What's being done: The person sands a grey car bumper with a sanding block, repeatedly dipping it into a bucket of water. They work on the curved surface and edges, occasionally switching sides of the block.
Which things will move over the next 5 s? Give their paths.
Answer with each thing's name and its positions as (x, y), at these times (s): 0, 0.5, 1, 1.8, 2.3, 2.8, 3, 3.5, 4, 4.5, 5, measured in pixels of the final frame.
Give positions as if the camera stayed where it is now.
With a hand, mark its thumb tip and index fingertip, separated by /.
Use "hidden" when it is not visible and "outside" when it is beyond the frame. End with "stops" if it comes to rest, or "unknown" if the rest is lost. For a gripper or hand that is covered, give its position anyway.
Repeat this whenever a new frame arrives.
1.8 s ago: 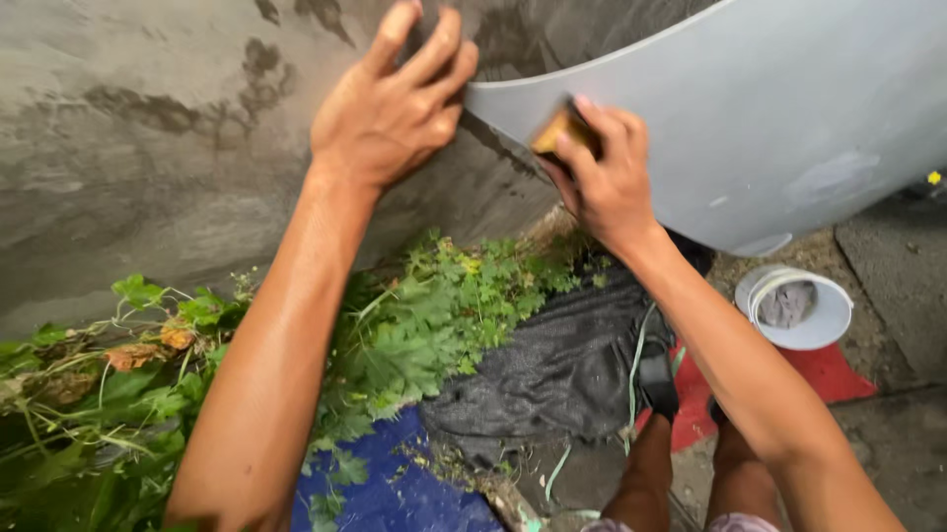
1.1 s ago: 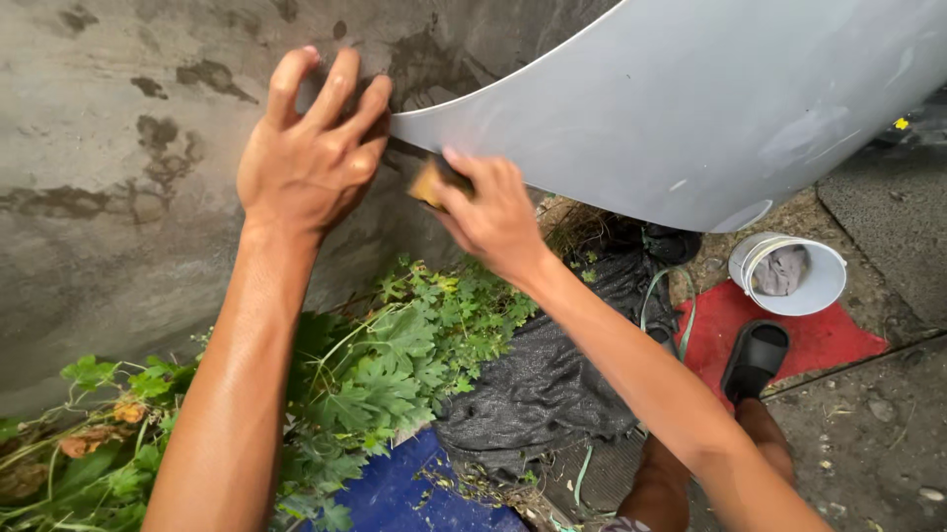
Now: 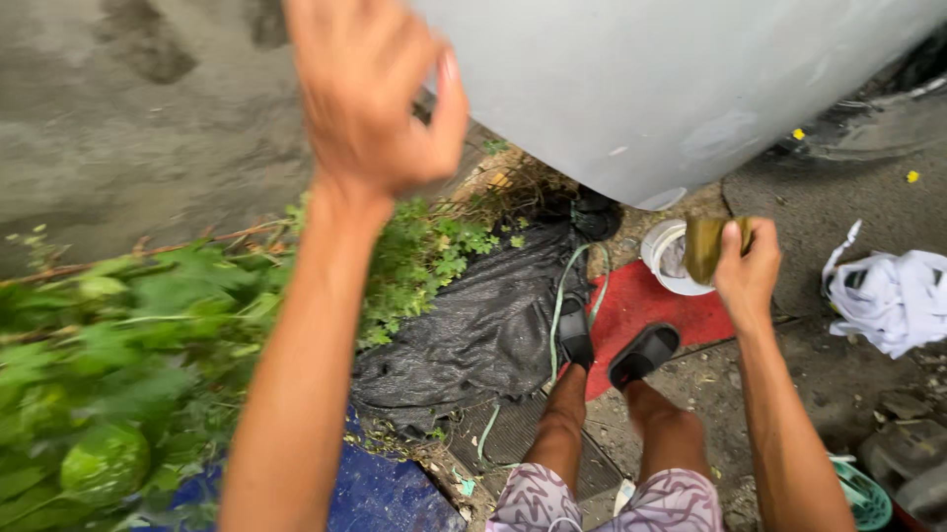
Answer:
black and olive sandpaper sheet: (712, 247) (723, 280) (709, 267) (693, 250) (671, 253) (668, 259) (668, 258) (700, 258) (682, 236) (728, 242) (703, 252)
small grey wet cloth: (675, 259) (675, 259) hidden hidden hidden hidden hidden (697, 235) (693, 214) (747, 217) (710, 239)
left hand: (438, 98)/(423, 98) (465, 182)/(457, 185) (455, 126)/(445, 128) (540, 128)/(533, 125) (597, 155)/(591, 149) (541, 128)/(534, 123) (504, 125)/(497, 122) (572, 230)/(563, 224) (673, 208)/(684, 205) (697, 258)/(710, 246) (683, 258)/(677, 247)
right hand: (728, 223)/(733, 228) (737, 260)/(741, 270) (655, 263)/(669, 233) (652, 253)/(676, 235) (663, 259)/(684, 238) (669, 252)/(680, 243) (666, 250)/(678, 237) (687, 252)/(686, 233) (669, 222)/(673, 213) (724, 223)/(730, 214) (695, 255)/(711, 244)

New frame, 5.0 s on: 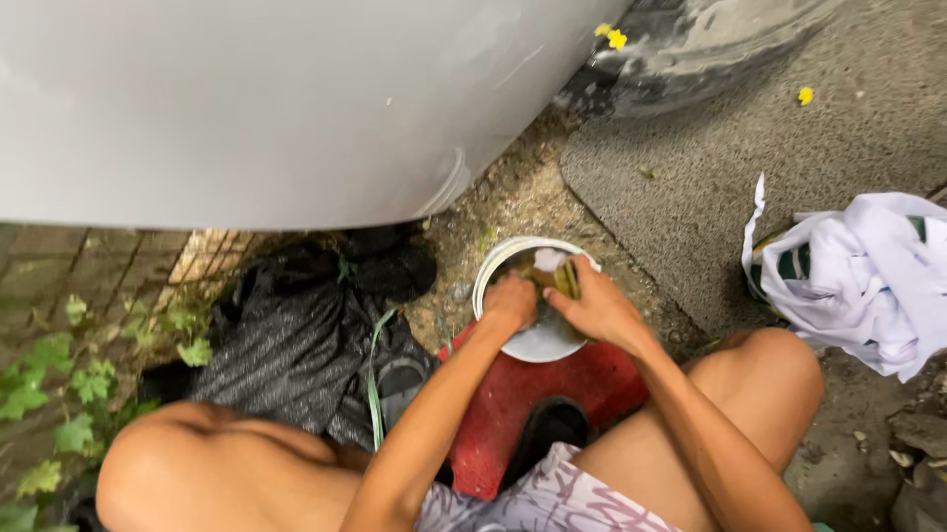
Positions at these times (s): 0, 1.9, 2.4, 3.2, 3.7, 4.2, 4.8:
black and olive sandpaper sheet: (556, 281) (503, 261) (513, 261) (521, 265) (519, 296) (516, 291) (512, 285)
small grey wet cloth: (549, 260) hidden hidden outside (591, 281) (556, 303) hidden
left hand: (541, 295)/(533, 281) (519, 259)/(519, 241) (517, 264)/(519, 249) (519, 274)/(515, 267) (547, 280)/(544, 263) (556, 267)/(546, 254) (496, 285)/(492, 264)

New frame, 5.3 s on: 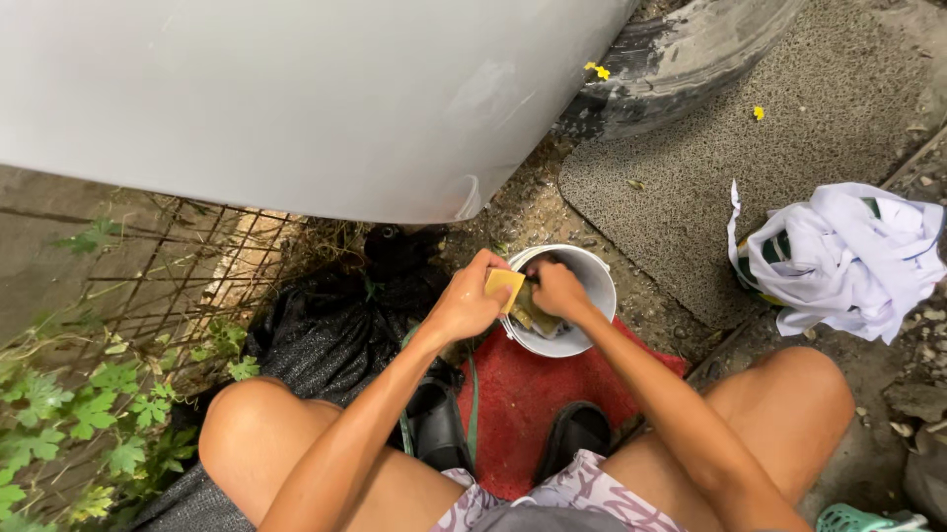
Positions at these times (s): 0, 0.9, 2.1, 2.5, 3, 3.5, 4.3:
yellow and brown sanding block: (503, 287) (522, 284) (509, 267) (504, 275) (542, 256) (559, 247) (549, 242)
black and olive sandpaper sheet: (536, 304) (554, 279) (534, 283) (527, 278) (530, 279) (529, 270) (526, 277)
left hand: (505, 290)/(504, 270) (530, 285)/(534, 273) (526, 271)/(492, 251) (521, 279)/(500, 242) (520, 267)/(513, 264) (499, 252)/(503, 253) (505, 256)/(511, 257)
right hand: (529, 285)/(524, 271) (558, 267)/(562, 247) (541, 275)/(549, 267) (514, 304)/(537, 284) (545, 272)/(554, 248) (564, 247)/(573, 221) (541, 261)/(559, 236)

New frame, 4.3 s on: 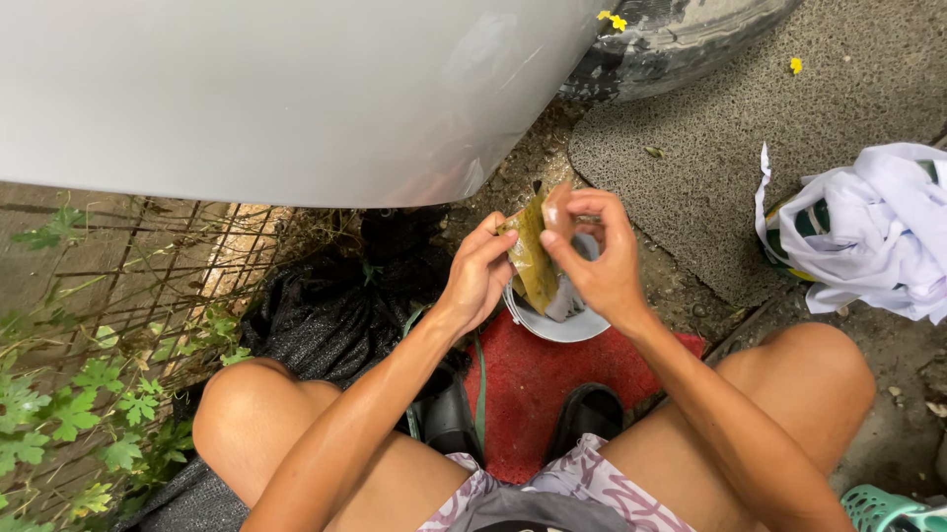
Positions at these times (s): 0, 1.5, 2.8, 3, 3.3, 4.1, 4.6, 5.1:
yellow and brown sanding block: (558, 214) (534, 217) hidden hidden hidden (556, 242) (554, 223) (545, 222)
black and olive sandpaper sheet: (533, 254) (543, 252) (548, 270) (551, 267) (554, 262) (541, 293) (544, 278) (551, 271)
left hand: (510, 231)/(515, 233) (546, 247)/(521, 197) (538, 238)/(512, 235) (531, 237)/(507, 233) (525, 236)/(504, 231) (538, 245)/(538, 244) (553, 257)/(551, 214) (554, 256)/(541, 199)
right hand: (549, 236)/(568, 207) (551, 240)/(546, 232) (577, 235)/(547, 230) (574, 233)/(555, 229) (577, 228)/(559, 225) (570, 281)/(550, 269) (554, 256)/(549, 234) (557, 255)/(558, 232)

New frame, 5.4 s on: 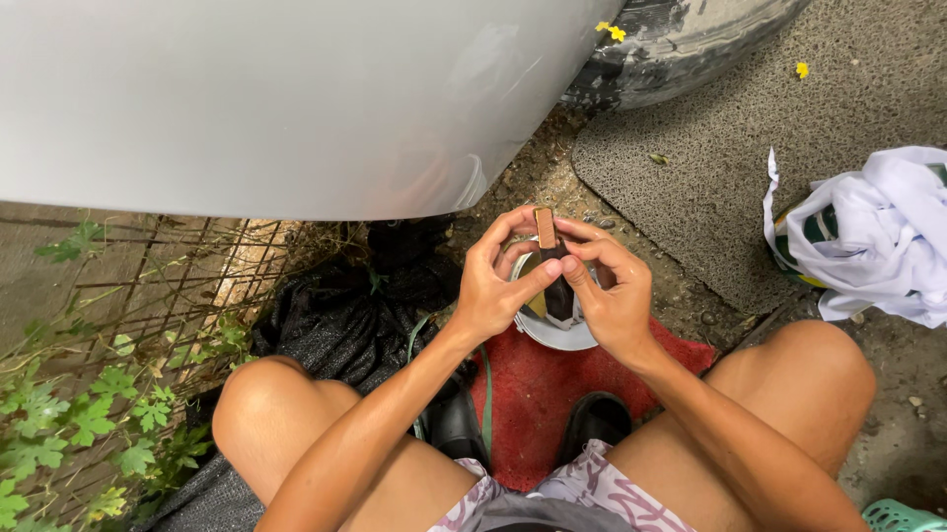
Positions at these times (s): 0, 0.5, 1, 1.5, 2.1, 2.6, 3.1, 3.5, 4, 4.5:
yellow and brown sanding block: (545, 229) (543, 228) (539, 229) (543, 233) (545, 248) (554, 236) (534, 250) (534, 253) (546, 288) (530, 272)
black and olive sandpaper sheet: (555, 281) (562, 270) (561, 273) (564, 277) (558, 227) (542, 244) (539, 272) (538, 277) (555, 296) (538, 290)
left hand: (558, 266)/(542, 211) (551, 260)/(539, 213) (549, 262)/(540, 219) (542, 250)/(541, 221) (535, 248)/(539, 229) (519, 232)/(522, 238) (516, 234)/(526, 240) (518, 237)/(529, 243) (535, 281)/(545, 267) (524, 249)/(524, 246)
right hand: (561, 260)/(560, 244) (555, 283)/(562, 248) (554, 272)/(557, 247) (551, 271)/(558, 248) (550, 250)/(564, 234) (562, 235)/(572, 226) (528, 281)/(545, 249) (527, 286)/(542, 254) (557, 271)/(553, 220) (526, 283)/(539, 237)

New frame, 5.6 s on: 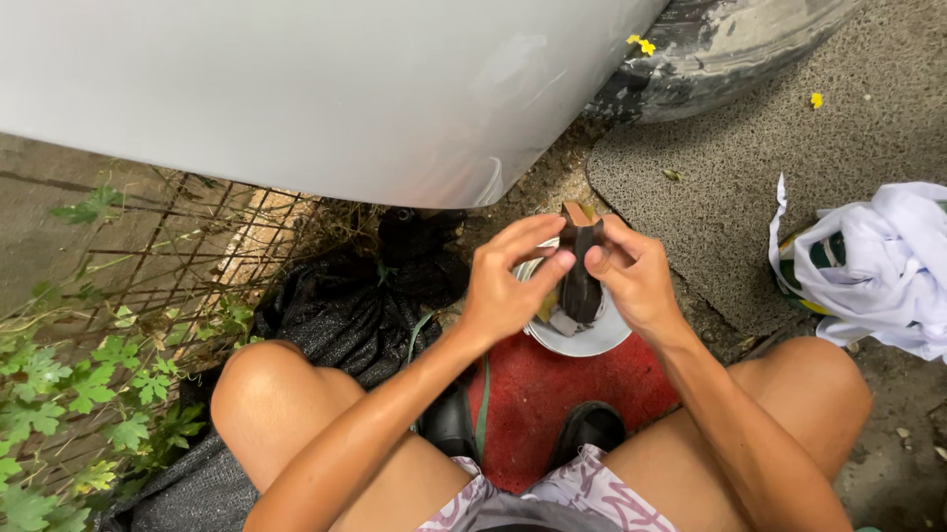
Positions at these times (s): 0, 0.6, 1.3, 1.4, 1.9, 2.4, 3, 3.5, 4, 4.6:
yellow and brown sanding block: (579, 219) (584, 217) (391, 98) outside hidden hidden hidden hidden hidden hidden
black and olive sandpaper sheet: (580, 270) (586, 266) (427, 157) (285, 59) hidden hidden hidden hidden hidden hidden
left hand: (565, 254)/(561, 222) (576, 266)/(560, 231) (310, 200)/(279, 130) outside unknown
right hand: (582, 253)/(574, 235) (612, 241)/(588, 238) (405, 155)/(408, 88) (258, 84)/outside unknown

